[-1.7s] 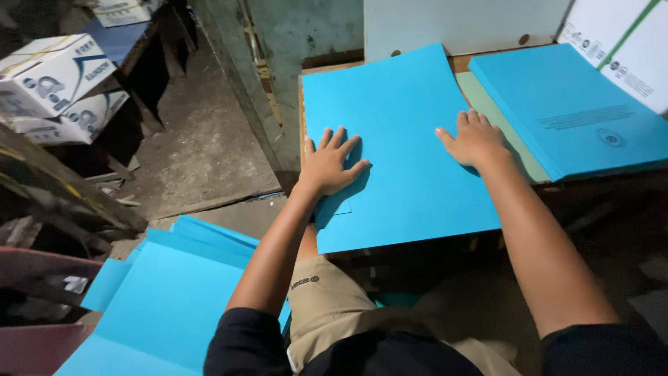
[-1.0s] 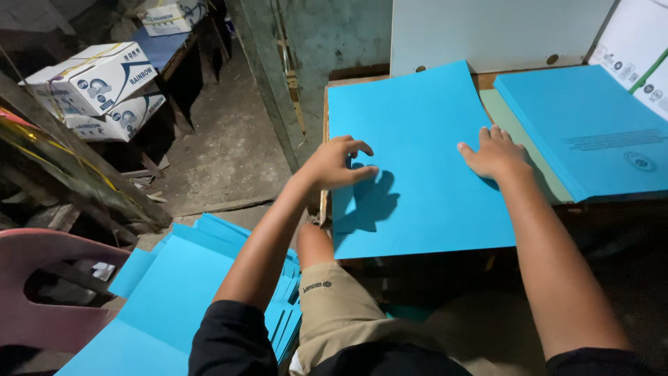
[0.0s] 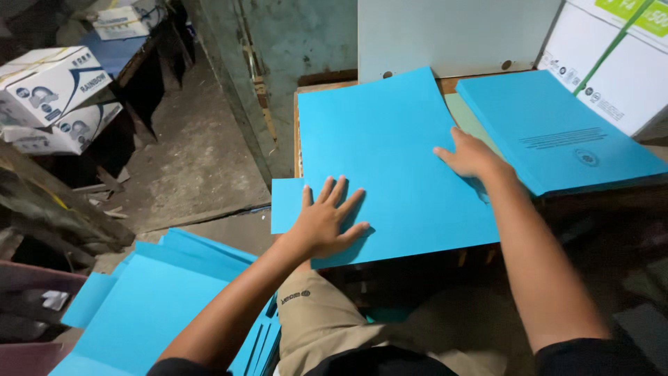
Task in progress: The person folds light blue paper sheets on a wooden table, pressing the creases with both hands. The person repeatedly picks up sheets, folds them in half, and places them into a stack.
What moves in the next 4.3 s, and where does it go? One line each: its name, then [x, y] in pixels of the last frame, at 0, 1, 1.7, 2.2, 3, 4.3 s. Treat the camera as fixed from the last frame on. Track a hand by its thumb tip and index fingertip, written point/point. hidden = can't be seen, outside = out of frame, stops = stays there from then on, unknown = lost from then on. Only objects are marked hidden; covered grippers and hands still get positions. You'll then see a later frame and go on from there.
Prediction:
light blue paper folder: [388, 172] [382, 171] [384, 172] [386, 164] [380, 146] [387, 144]
left hand: [366, 228]/[362, 193] [365, 225]/[347, 187] [362, 220]/[345, 186] [363, 257]/[363, 218] [355, 210]/[351, 200] [375, 221]/[371, 197]
right hand: [436, 151]/[456, 133] [474, 204]/[492, 191] [423, 255]/[422, 214] [416, 259]/[408, 226] [406, 218]/[412, 193] [370, 244]/[372, 212]

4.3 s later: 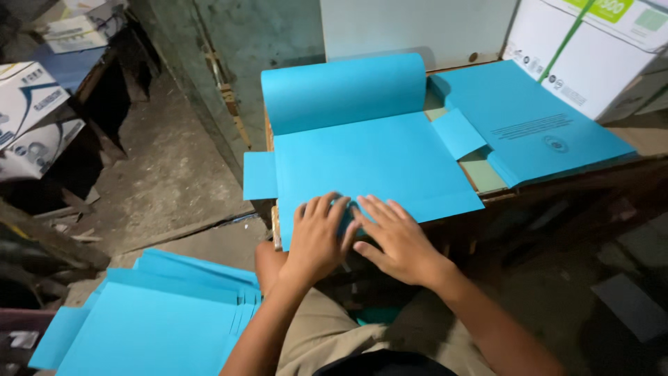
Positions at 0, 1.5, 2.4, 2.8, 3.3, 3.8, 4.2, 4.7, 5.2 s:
light blue paper folder: [360, 146] [346, 156] [369, 158] [401, 190] [381, 218] [374, 203] [233, 247] outside outside
left hand: [356, 226]/[349, 201] [352, 225]/[347, 197] [323, 259]/[336, 230] [432, 338]/[432, 304] [294, 210]/[277, 185] [251, 179]/[239, 179] [126, 328]/[88, 290] outside outside
right hand: [352, 250]/[352, 217] [338, 253]/[350, 206] [465, 227]/[469, 228] [431, 272]/[470, 288] [490, 255]/[483, 248] [494, 222]/[494, 206] [375, 186]/[379, 167] [193, 267]/[190, 259] [180, 302]/[160, 281]

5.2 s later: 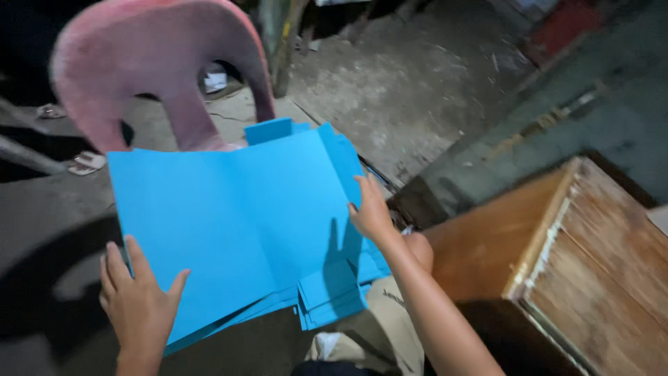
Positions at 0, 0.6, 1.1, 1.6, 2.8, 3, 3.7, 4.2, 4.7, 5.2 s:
light blue paper folder: [240, 225] [390, 241] stops
light blue paper folder: outside outside outside [588, 338] [644, 344] [632, 321] [594, 269] [626, 291] [613, 291] [604, 287]
left hand: [188, 276]/[127, 239] [567, 307]/[587, 283] [598, 349]/[615, 319] outside/[608, 345] outside [626, 255]/[610, 298] [573, 325]/[570, 286] [559, 313]/[546, 271] outside/[636, 348] outside/[627, 346]
right hand: [348, 204]/[354, 177] [587, 275]/[608, 250] outside outside outside outside outside outside outside outside

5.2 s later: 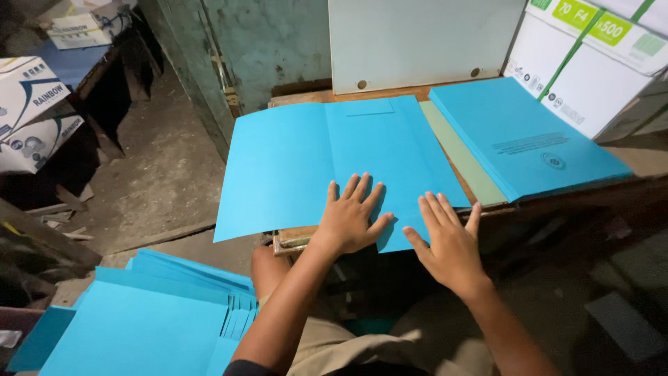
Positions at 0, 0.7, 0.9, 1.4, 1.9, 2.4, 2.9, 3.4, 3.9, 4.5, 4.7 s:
light blue paper folder: [339, 169] [315, 195] [309, 198] [307, 199] [309, 211] [309, 217] [310, 219] [322, 219] [310, 216] [303, 216] [304, 214]
left hand: [391, 215]/[380, 186] [351, 243]/[344, 214] [361, 243]/[358, 213] [405, 174]/[397, 152] [416, 213]/[406, 179] [414, 223]/[407, 192] [379, 184]/[362, 161] [368, 155]/[349, 131] [349, 147]/[343, 133] [341, 144]/[328, 130] [341, 145]/[320, 132]
right hand: [402, 230]/[419, 201] [393, 250]/[418, 219] [390, 237]/[413, 210] [395, 230]/[413, 205] [414, 178]/[407, 168] [377, 143]/[382, 135] [374, 150]/[384, 134] [376, 157]/[386, 138] [346, 142]/[331, 128] [346, 144]/[352, 129] [347, 142]/[353, 127]

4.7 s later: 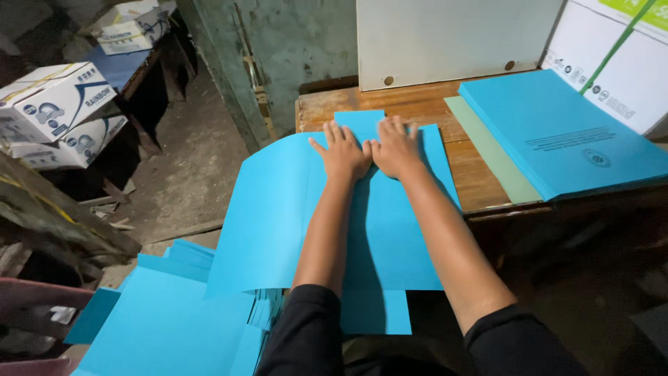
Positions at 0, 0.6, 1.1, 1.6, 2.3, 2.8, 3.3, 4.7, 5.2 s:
light blue paper folder: [329, 211] [335, 219] [324, 225] [324, 224] [317, 233] [125, 320] outside [164, 335] [164, 335]
light blue paper folder: [564, 134] [564, 134] [564, 134] [564, 134] [564, 134] hidden hidden [567, 133] [426, 135]
left hand: [367, 143]/[346, 129] [388, 152]/[367, 132] [382, 151]/[366, 137] [330, 214]/[312, 187] [234, 229]/[240, 235] outside outside [402, 214]/[398, 186] [389, 198]/[374, 151]
right hand: [373, 139]/[379, 124] [392, 150]/[411, 133] [421, 204]/[432, 180] [441, 239]/[466, 206] [444, 215]/[457, 191] [281, 229]/[271, 212] [230, 283]/[218, 274] [497, 158]/[517, 147] [468, 164]/[463, 159]

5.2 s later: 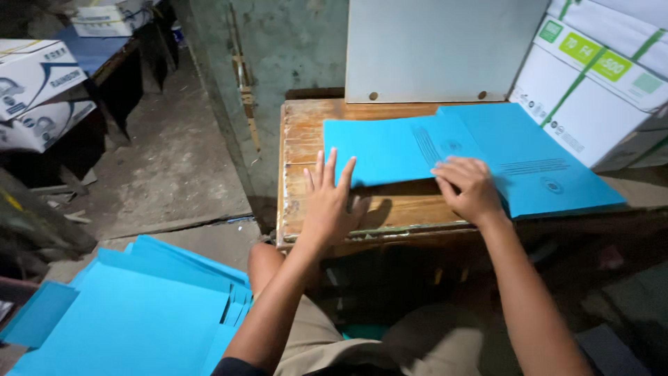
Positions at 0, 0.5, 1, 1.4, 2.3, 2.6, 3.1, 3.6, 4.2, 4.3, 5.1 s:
light blue paper folder: [402, 149] [397, 152] [398, 154] [399, 164] [371, 142] [383, 162] [389, 162] [381, 165] stops
left hand: [364, 204]/[353, 159] [373, 212]/[366, 197] [370, 201]/[368, 194] [364, 198]/[358, 201] [331, 158]/[311, 137] [334, 174]/[335, 154] [350, 173]/[340, 155] [353, 186]/[353, 169] [299, 208]/[299, 186] [299, 207]/[300, 191] [349, 223]/[315, 192]
right hand: [438, 180]/[433, 174] [446, 174]/[440, 167] [444, 178]/[445, 165] [449, 191]/[453, 170] [433, 189]/[436, 179] [420, 195]/[426, 182] [378, 161]/[392, 151] [422, 161]/[441, 151] [424, 160]/[442, 150] [425, 161]/[442, 151] [421, 165]/[433, 153]

